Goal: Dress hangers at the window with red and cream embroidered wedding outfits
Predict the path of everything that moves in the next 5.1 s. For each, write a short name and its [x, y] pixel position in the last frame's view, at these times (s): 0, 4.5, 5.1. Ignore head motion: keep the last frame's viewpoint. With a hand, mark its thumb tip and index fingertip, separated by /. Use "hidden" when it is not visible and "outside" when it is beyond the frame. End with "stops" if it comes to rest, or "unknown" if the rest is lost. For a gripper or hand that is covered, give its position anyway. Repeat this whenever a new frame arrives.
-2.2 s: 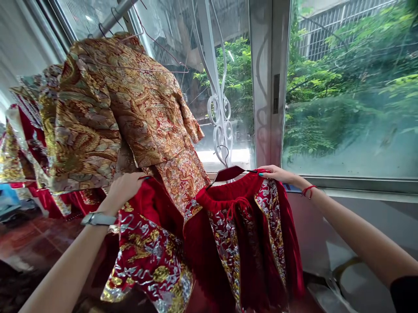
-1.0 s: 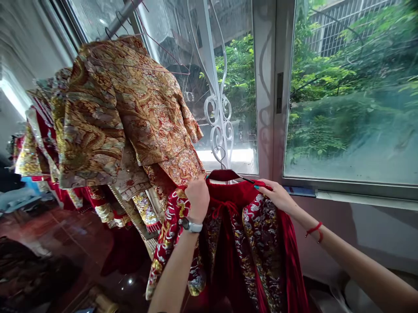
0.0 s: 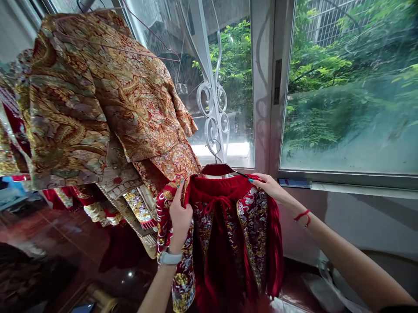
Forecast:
red embroidered wedding jacket: [171, 230] [197, 236] [205, 224]
hanger with red pleated skirt: [227, 226] [245, 227] [246, 206]
left hand: [185, 204]/[182, 183] [213, 176]/[219, 172] [218, 174]/[221, 168]
right hand: [249, 180]/[244, 179] [271, 183]/[269, 185] [275, 166]/[267, 157]

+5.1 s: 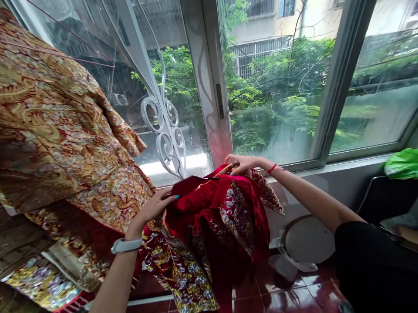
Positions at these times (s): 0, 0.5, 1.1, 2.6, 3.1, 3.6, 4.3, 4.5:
red embroidered wedding jacket: [173, 265] [172, 268] [170, 270] [168, 263] [166, 258] [175, 257] [176, 270] [172, 279]
hanger with red pleated skirt: [216, 222] [214, 225] [219, 231] [211, 236] [209, 230] [217, 222] [215, 227] [211, 233]
left hand: [180, 196]/[183, 188] [177, 195]/[179, 187] [177, 196]/[180, 190] [174, 199]/[181, 198] [176, 199]/[182, 199] [180, 194]/[185, 192] [176, 194]/[177, 191] [172, 195]/[173, 192]
right hand: [233, 175]/[225, 168] [241, 171]/[230, 169] [246, 170]/[240, 170] unknown

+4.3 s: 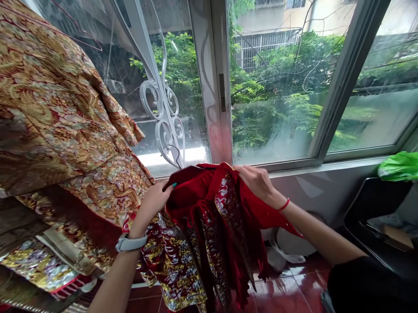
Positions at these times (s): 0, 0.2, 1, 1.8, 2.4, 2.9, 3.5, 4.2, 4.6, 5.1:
red embroidered wedding jacket: [171, 256] [166, 264] [148, 241] [196, 227] [185, 227] [189, 241] [183, 246] [187, 240] [189, 243] [188, 245]
hanger with red pleated skirt: [210, 217] [207, 224] [194, 207] [165, 203] stops
left hand: [173, 184]/[174, 181] [169, 185]/[170, 182] [225, 192]/[225, 179] [215, 210]/[217, 200] [200, 228]/[203, 236] [159, 236]/[152, 224] [171, 225]/[148, 216] [162, 201]/[158, 186] [150, 204]/[137, 202] [203, 203]/[202, 191]
right hand: [238, 172]/[231, 169] [233, 200]/[224, 186] [232, 190]/[223, 171] [218, 210]/[213, 188] [228, 189]/[224, 177] [207, 184]/[204, 182] [207, 178]/[200, 173] [208, 181]/[203, 173] [217, 173]/[214, 178] [225, 182]/[218, 173]

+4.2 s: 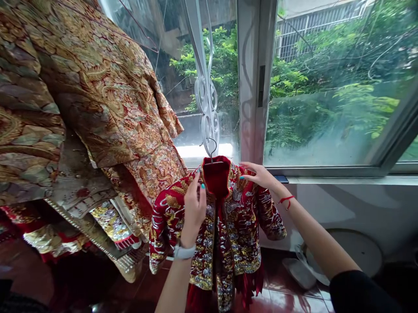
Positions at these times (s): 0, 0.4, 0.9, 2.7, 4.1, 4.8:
left hand: [201, 187]/[197, 173] [188, 188]/[177, 185] [237, 195]/[237, 184] [218, 291]/[217, 289] [237, 302]/[233, 289] [235, 299]/[230, 285]
right hand: [242, 175]/[236, 167] [251, 168]/[246, 173] [258, 179]/[251, 168] [254, 271]/[255, 269] [243, 305]/[240, 298] [241, 308]/[239, 291]

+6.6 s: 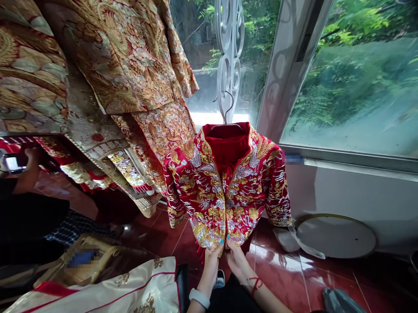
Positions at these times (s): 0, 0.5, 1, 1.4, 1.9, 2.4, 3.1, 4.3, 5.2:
left hand: [224, 245]/[219, 238] [223, 246]/[220, 243] [224, 246]/[220, 243] [223, 249]/[221, 247] [225, 247]/[221, 249] [202, 171]/[180, 148] [200, 156]/[191, 139] [216, 194]/[208, 180] [204, 159]/[192, 138]
right hand: [227, 240]/[226, 240] [234, 245]/[235, 254] [231, 246]/[230, 248] [227, 247]/[230, 253] [225, 228]/[226, 237] [223, 231]/[229, 238] [222, 213]/[224, 220] [227, 187]/[231, 195] [221, 156]/[220, 165]

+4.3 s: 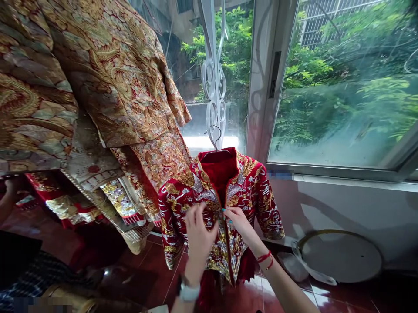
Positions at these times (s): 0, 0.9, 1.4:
left hand: [212, 218]/[203, 203] [199, 182]/[188, 164] [217, 198]/[219, 198]
right hand: [222, 210]/[226, 218] [214, 180]/[214, 188] [216, 187]/[217, 194]

